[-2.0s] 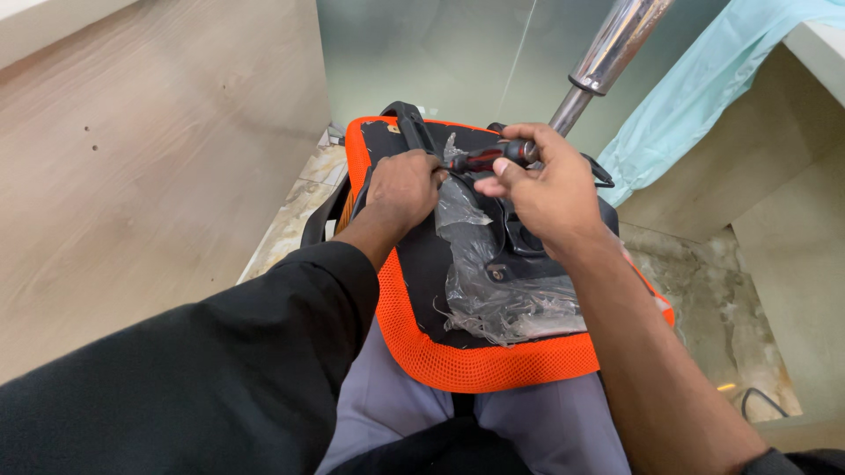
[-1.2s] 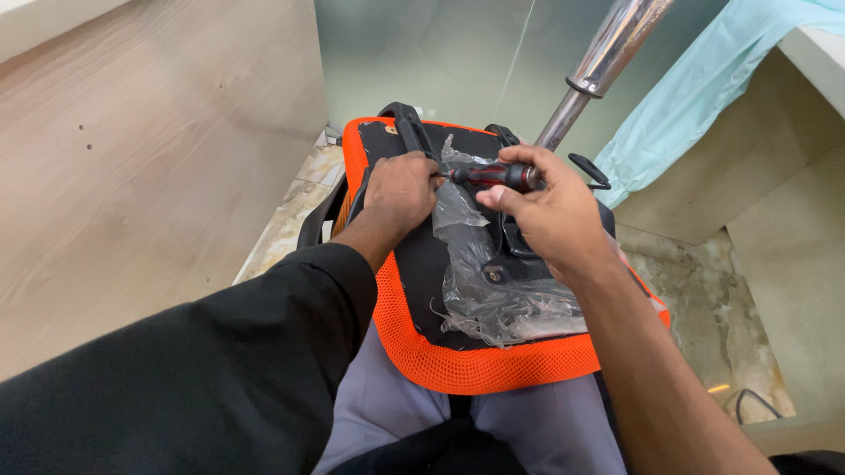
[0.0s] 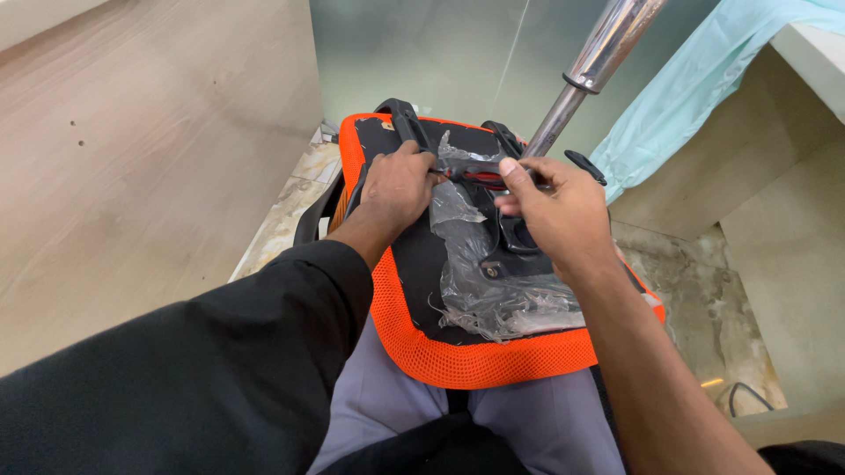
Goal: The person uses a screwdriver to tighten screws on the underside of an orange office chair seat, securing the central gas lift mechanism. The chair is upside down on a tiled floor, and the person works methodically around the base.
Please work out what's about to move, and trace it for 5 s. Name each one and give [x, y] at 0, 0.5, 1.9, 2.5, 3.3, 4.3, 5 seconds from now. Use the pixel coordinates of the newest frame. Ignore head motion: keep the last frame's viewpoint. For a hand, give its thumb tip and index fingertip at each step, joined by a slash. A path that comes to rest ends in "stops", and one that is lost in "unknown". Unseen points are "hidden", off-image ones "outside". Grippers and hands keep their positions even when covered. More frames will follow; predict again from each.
right hand: [507, 169]/[504, 168] [511, 169]/[519, 153] [516, 171]/[512, 174] [513, 193]/[523, 162] [501, 184]/[512, 172] [497, 177]/[500, 142] [513, 166]/[509, 168]

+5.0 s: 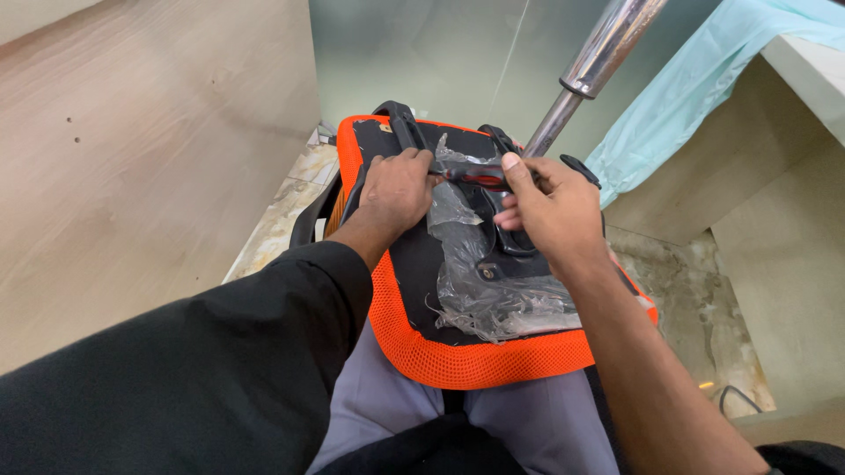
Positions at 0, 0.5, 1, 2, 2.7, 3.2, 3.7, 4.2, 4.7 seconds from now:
right hand: [510, 167]/[506, 168] [506, 175]/[501, 174] [507, 188]/[508, 172] [510, 189]/[513, 161] [509, 181]/[501, 182] [495, 192]/[503, 179] [484, 192]/[499, 159] [480, 194]/[495, 154] [483, 188]/[489, 154]

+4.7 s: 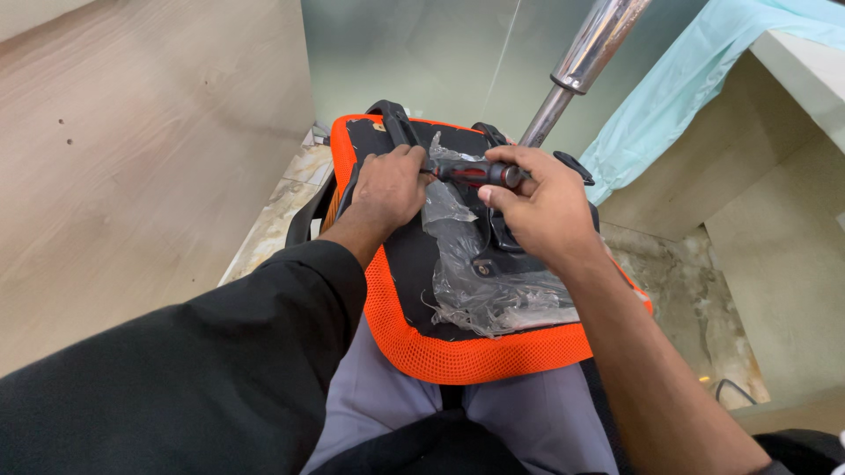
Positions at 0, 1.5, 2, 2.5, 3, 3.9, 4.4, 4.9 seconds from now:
right hand: [478, 188]/[483, 154] [492, 170]/[501, 173] [478, 174]/[496, 174] [472, 193]/[486, 171] [471, 190]/[475, 153] [478, 196]/[478, 164] [484, 193]/[486, 162] [493, 181]/[496, 174]

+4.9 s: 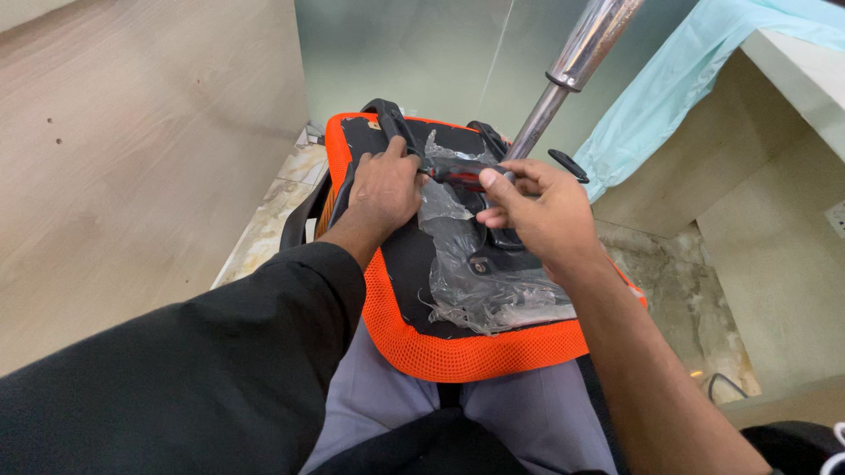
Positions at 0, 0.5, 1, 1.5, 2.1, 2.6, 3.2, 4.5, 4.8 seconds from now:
right hand: [489, 181]/[492, 174] [485, 176]/[488, 196] [495, 169]/[489, 177] [486, 187]/[494, 170] [487, 179]/[496, 162] [477, 173]/[496, 165] [475, 179]/[491, 174] [473, 204]/[486, 170] [480, 184]/[493, 197]

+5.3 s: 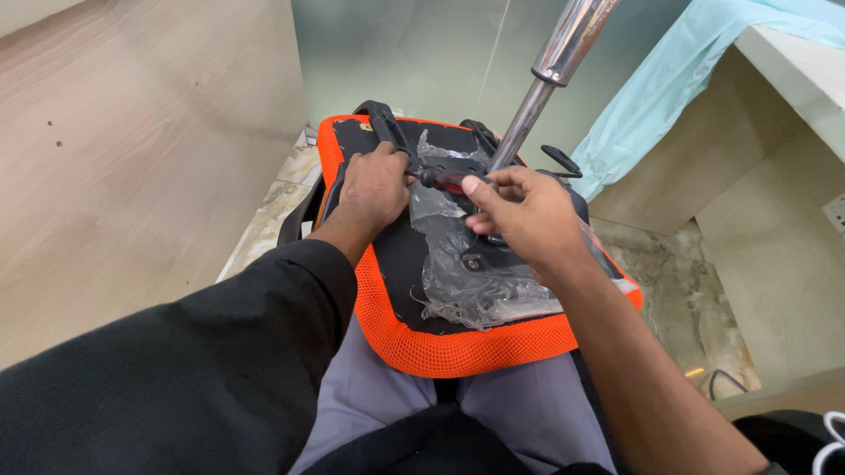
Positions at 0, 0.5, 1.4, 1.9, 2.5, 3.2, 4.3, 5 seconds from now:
right hand: [471, 187]/[479, 183] [475, 176]/[478, 202] [473, 188]/[475, 189] [471, 194]/[485, 160] [482, 175]/[486, 172] [474, 186]/[481, 158] [471, 175]/[476, 174] [478, 178]/[484, 170]

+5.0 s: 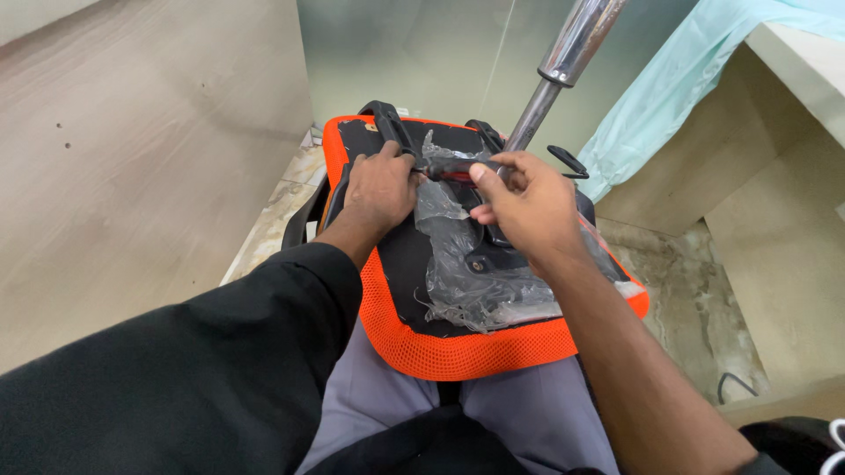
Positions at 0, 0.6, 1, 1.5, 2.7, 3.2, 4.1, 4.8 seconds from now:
red and black screwdriver: [459, 170] [455, 184] [459, 181] [459, 179] [457, 176] [456, 179] [454, 186] [458, 171]
right hand: [479, 177]/[486, 169] [471, 194]/[479, 176] [478, 170]/[478, 186] [480, 171]/[477, 175] [478, 174]/[479, 178] [479, 170]/[476, 177] [469, 193]/[479, 174] [479, 160]/[481, 173]

